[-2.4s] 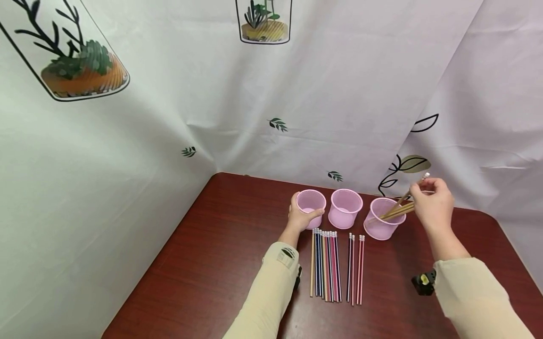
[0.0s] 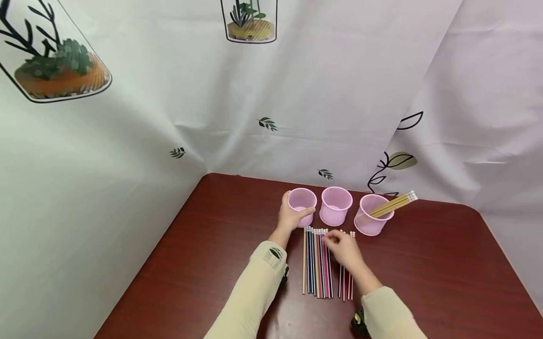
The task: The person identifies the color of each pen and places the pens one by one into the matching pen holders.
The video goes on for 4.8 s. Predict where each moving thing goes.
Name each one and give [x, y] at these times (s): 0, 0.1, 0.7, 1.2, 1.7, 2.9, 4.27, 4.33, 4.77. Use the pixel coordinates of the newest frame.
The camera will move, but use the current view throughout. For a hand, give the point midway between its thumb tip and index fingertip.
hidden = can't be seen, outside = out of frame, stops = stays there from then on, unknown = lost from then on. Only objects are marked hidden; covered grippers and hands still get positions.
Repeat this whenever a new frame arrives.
yellow pencil: [316, 264] [316, 264] [316, 263] [319, 262] [320, 260] [330, 237] [358, 204] [360, 203] hidden
right hand: [323, 240] [318, 246] [315, 252] [318, 255] [319, 252] [330, 228] [362, 192] [365, 191] unknown

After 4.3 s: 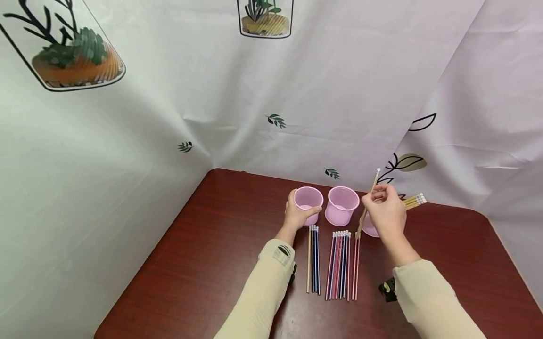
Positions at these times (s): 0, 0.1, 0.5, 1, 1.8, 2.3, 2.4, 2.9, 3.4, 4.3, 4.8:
yellow pencil: [367, 204] [370, 203] hidden hidden [400, 212] stops

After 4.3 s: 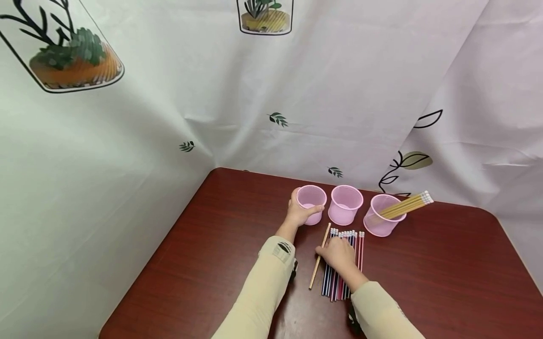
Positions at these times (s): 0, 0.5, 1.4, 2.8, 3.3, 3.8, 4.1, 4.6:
yellow pencil: [320, 256] [321, 257] [327, 245] [372, 191] [394, 183] [413, 197] [415, 204] [405, 212]
right hand: [320, 256] [320, 257] [325, 243] [374, 189] [399, 178] [424, 189] [429, 199] [415, 214]

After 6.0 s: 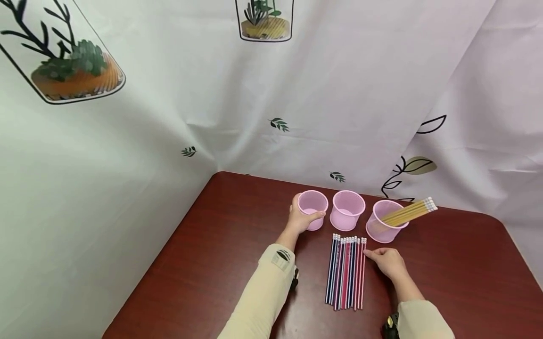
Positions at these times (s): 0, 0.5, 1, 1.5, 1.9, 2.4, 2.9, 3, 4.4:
pink pencil: [363, 273] [365, 274] [366, 271] [369, 268] [369, 261] [371, 248] [373, 234] [375, 228] [357, 205]
right hand: [367, 258] [368, 261] [368, 257] [369, 249] [368, 241] [375, 230] [380, 216] [382, 212] [370, 196]

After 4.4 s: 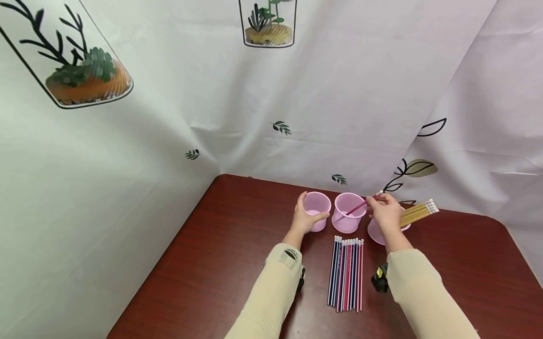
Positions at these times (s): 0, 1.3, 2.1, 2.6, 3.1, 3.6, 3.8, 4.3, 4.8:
pink pencil: [361, 274] [361, 274] [362, 274] [363, 275] [364, 275] [364, 272] [365, 269] [367, 258] [371, 241]
right hand: [372, 198] [366, 239] [363, 261] [363, 263] [364, 262] [364, 254] [364, 251] [366, 239] [374, 220]

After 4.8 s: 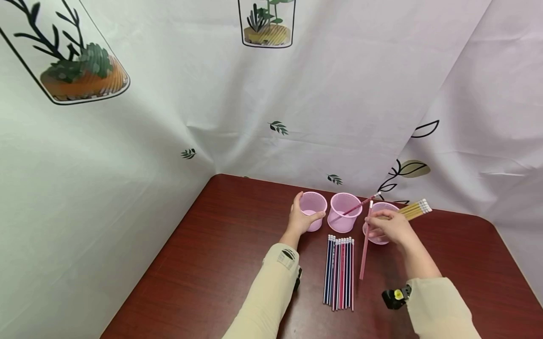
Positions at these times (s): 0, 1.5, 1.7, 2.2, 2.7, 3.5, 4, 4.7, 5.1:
pink pencil: [367, 240] [365, 198] [361, 203] [357, 207] stops
right hand: [369, 220] [379, 192] [372, 197] [368, 202] [367, 204] [370, 212] [354, 253] [354, 260] [355, 261]

